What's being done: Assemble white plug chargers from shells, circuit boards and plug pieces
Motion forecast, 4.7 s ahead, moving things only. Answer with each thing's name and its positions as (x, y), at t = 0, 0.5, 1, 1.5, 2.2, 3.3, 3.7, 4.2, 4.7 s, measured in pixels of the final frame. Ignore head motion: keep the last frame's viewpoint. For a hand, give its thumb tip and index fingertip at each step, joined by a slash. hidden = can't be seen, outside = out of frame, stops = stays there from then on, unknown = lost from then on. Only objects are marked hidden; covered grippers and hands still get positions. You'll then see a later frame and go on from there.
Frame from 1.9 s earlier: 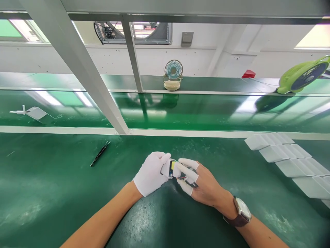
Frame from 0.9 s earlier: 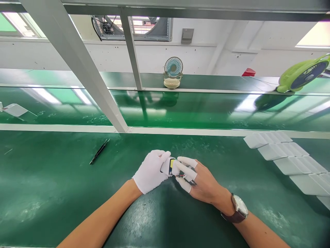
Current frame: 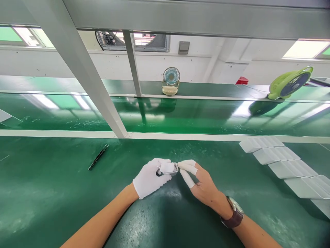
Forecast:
white charger shell: (172, 169) (172, 169) (171, 168) (173, 169) (172, 169) (174, 171) (172, 170) (179, 181) (174, 166)
circuit board with wired white plug: (168, 167) (164, 163) (168, 162) (168, 161) (168, 160) hidden hidden (171, 163) (175, 161)
left hand: (168, 175)/(170, 165) (166, 168)/(169, 159) (167, 172)/(161, 165) (171, 176)/(170, 173) (171, 176)/(171, 174) (172, 179)/(172, 159) (171, 178)/(171, 160) (178, 183)/(179, 186) (171, 175)/(173, 161)
right hand: (186, 173)/(177, 165) (179, 178)/(170, 169) (178, 176)/(170, 166) (178, 177)/(170, 167) (177, 176)/(171, 166) (180, 170)/(174, 169) (180, 169)/(173, 168) (180, 175)/(173, 167) (182, 170)/(176, 162)

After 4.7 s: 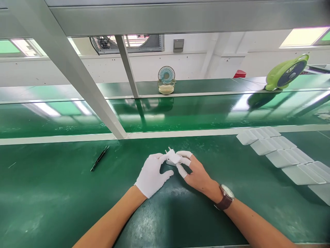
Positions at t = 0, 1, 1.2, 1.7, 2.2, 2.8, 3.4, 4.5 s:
white charger shell: (171, 163) (174, 163) (173, 167) (168, 166) (163, 162) (168, 168) (168, 169) (181, 164)
left hand: (169, 171)/(170, 157) (171, 173)/(171, 159) (171, 173)/(168, 153) (172, 174)/(167, 153) (171, 173)/(163, 152) (175, 177)/(174, 159) (176, 176)/(176, 162) (168, 169)/(169, 161)
right hand: (179, 165)/(172, 158) (176, 165)/(172, 159) (178, 160)/(174, 156) (176, 161)/(171, 164) (175, 162)/(169, 167) (176, 162)/(170, 165) stops

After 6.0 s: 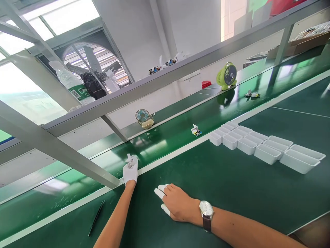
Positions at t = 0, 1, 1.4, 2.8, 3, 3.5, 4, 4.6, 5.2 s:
white charger shell: (130, 160) (74, 192) stops
white charger shell: (215, 140) (215, 140) (215, 140) (202, 141) (175, 156) (151, 185) (154, 189) (156, 189) (159, 188)
circuit board with wired white plug: (196, 131) (185, 136) (183, 138) (197, 169) (197, 169) (197, 169) (197, 169) (191, 176) (196, 173)
left hand: (136, 161)/(135, 161) (185, 144)/(180, 137) (185, 143)/(181, 138) (204, 149)/(206, 149) (178, 161)/(178, 164) (153, 193)/(155, 194) (152, 199)/(152, 189) (155, 200)/(152, 184) (157, 199)/(147, 180)
right hand: (163, 207)/(157, 194) (162, 204)/(166, 203) (160, 204)/(166, 202) unknown

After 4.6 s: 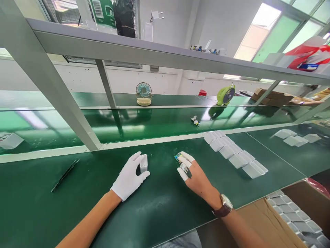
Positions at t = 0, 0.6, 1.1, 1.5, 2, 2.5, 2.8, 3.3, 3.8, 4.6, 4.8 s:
circuit board with wired white plug: (182, 161) (182, 160) (158, 156) (157, 162) (156, 164) (156, 164) (156, 164) (156, 164) (156, 164) (157, 162) (154, 157)
circuit board with wired white plug: (195, 121) (195, 121) (195, 121) (195, 121) (195, 121) (169, 126) (169, 126) (198, 144) (196, 149) stops
left hand: (145, 171)/(145, 157) (146, 171)/(138, 152) (145, 175)/(141, 157) (143, 176)/(140, 158) (144, 175)/(140, 157) (142, 176)/(140, 157) (141, 177)/(139, 157) (142, 173)/(140, 155) (143, 174)/(140, 156) (143, 178)/(142, 160) (143, 178)/(143, 160)
right hand: (181, 170)/(179, 157) (184, 165)/(182, 155) (159, 162)/(155, 147) (159, 167)/(156, 153) (166, 148)/(166, 141) (163, 130)/(166, 124) (164, 128)/(166, 123) (195, 147)/(198, 141) (167, 162)/(166, 150) (162, 167)/(156, 154) (160, 163)/(153, 151)

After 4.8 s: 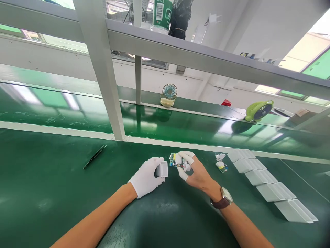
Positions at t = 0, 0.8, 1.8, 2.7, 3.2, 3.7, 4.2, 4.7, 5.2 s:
white charger shell: (163, 169) (161, 170) hidden (163, 170) (163, 171) (162, 172) (166, 172) (161, 169) (169, 174)
circuit board with wired white plug: (177, 161) (172, 170) (173, 170) (173, 170) (173, 170) (172, 173) (164, 169) stops
right hand: (182, 168)/(178, 154) (178, 179)/(175, 165) (178, 179)/(174, 165) (178, 179)/(175, 165) (178, 179)/(174, 165) (173, 181)/(173, 164) (179, 174)/(172, 168) (175, 180)/(171, 168) (171, 180)/(169, 169)

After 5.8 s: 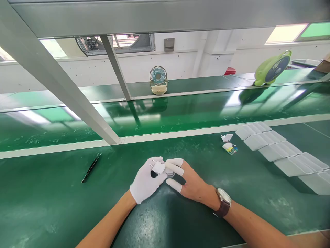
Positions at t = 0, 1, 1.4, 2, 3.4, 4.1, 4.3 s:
white charger shell: (168, 172) (166, 172) (167, 172) (168, 170) (171, 166) stops
circuit board with wired white plug: (159, 167) (160, 165) (160, 166) (160, 165) (163, 160) stops
left hand: (162, 172)/(161, 161) (167, 169)/(163, 159) (167, 170)/(163, 159) (169, 169)/(165, 158) (167, 175)/(168, 172) (165, 174)/(166, 175) (165, 172)/(165, 174)
right hand: (170, 181)/(166, 163) (171, 180)/(167, 176) (170, 180)/(166, 175) (172, 180)/(166, 175) (179, 176)/(170, 172) (179, 177)/(177, 181) (180, 177)/(177, 182)

